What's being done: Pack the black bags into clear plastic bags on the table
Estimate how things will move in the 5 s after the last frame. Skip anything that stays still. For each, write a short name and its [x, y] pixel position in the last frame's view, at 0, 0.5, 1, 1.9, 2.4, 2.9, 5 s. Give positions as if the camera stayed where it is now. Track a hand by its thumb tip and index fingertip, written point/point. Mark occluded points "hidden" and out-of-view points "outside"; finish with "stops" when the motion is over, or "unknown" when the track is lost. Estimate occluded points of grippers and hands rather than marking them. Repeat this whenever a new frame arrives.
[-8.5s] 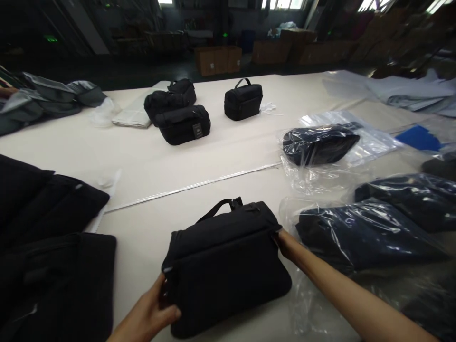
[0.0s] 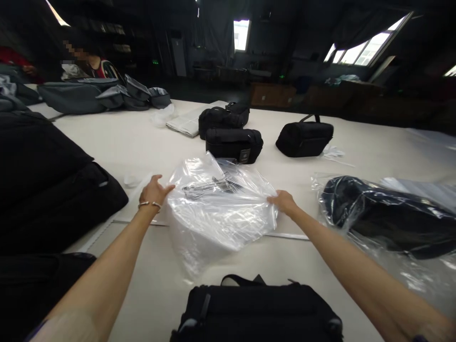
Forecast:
stack of clear plastic bags: [221, 209] [212, 227] [222, 223] stops
clear plastic bag: hidden hidden hidden hidden [215, 246] [244, 242] outside
left hand: [174, 186]/[162, 178] [203, 244]/[202, 220] [214, 233]/[212, 220] [206, 241]/[206, 244] [190, 303]/[186, 283] [161, 224]/[166, 226] unknown
right hand: [267, 200]/[268, 201] [274, 254]/[275, 255] [292, 236]/[294, 216] [252, 282]/[264, 230] [307, 276]/[301, 271] [366, 241]/[372, 239] outside

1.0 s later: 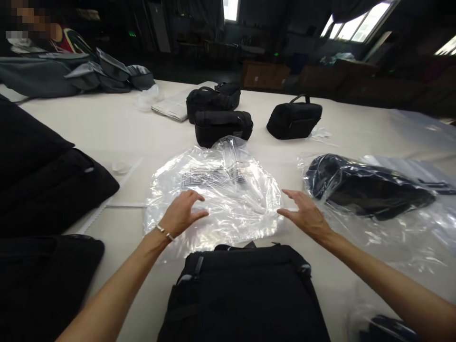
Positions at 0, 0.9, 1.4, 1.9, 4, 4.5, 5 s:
clear plastic bag: hidden hidden [205, 218] [231, 213] outside outside [190, 341]
left hand: [206, 210]/[204, 200] [197, 214]/[198, 218] [184, 264]/[181, 250] [152, 202]/[157, 204] unknown
right hand: [276, 209]/[279, 192] [238, 244]/[249, 201] [284, 236]/[280, 233] [336, 206]/[340, 203] outside outside outside/[320, 340]

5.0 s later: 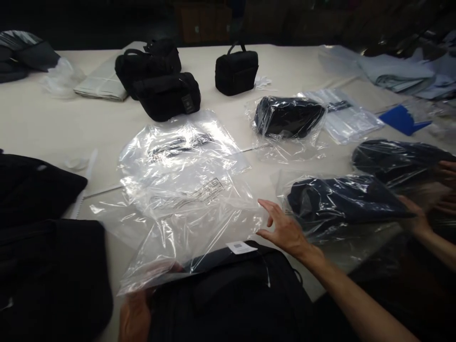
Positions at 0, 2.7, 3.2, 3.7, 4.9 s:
black toiletry bag with white tag: [228, 299] [226, 307] [226, 323] [225, 276] [234, 276]
clear plastic bag: [189, 233] [212, 257] [224, 279] [223, 263] [230, 280]
right hand: [261, 229]/[259, 202] [293, 261]/[282, 253] [299, 329]/[291, 296] [274, 271]/[269, 264] [302, 331]/[296, 297]

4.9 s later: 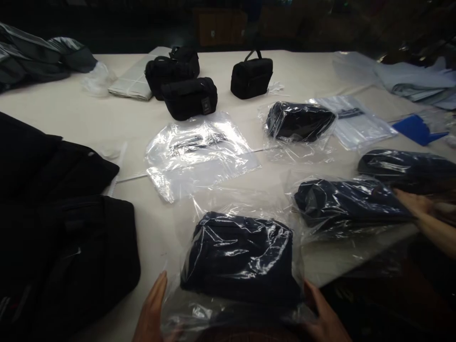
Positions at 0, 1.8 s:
clear plastic bag: [239, 261] [223, 214]
right hand: [301, 311]/[297, 284] [215, 245]/[214, 243]

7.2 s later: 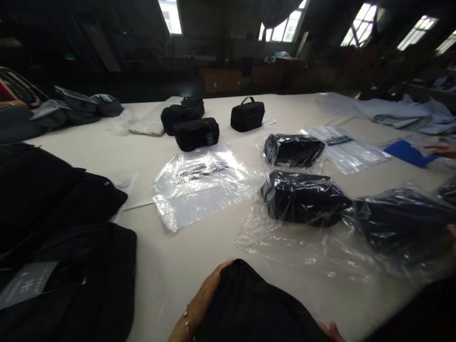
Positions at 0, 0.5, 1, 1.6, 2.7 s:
black toiletry bag: [253, 309] [243, 288] [236, 274] [231, 266] [231, 266]
clear plastic bag: hidden hidden [203, 188] [201, 191] [208, 197]

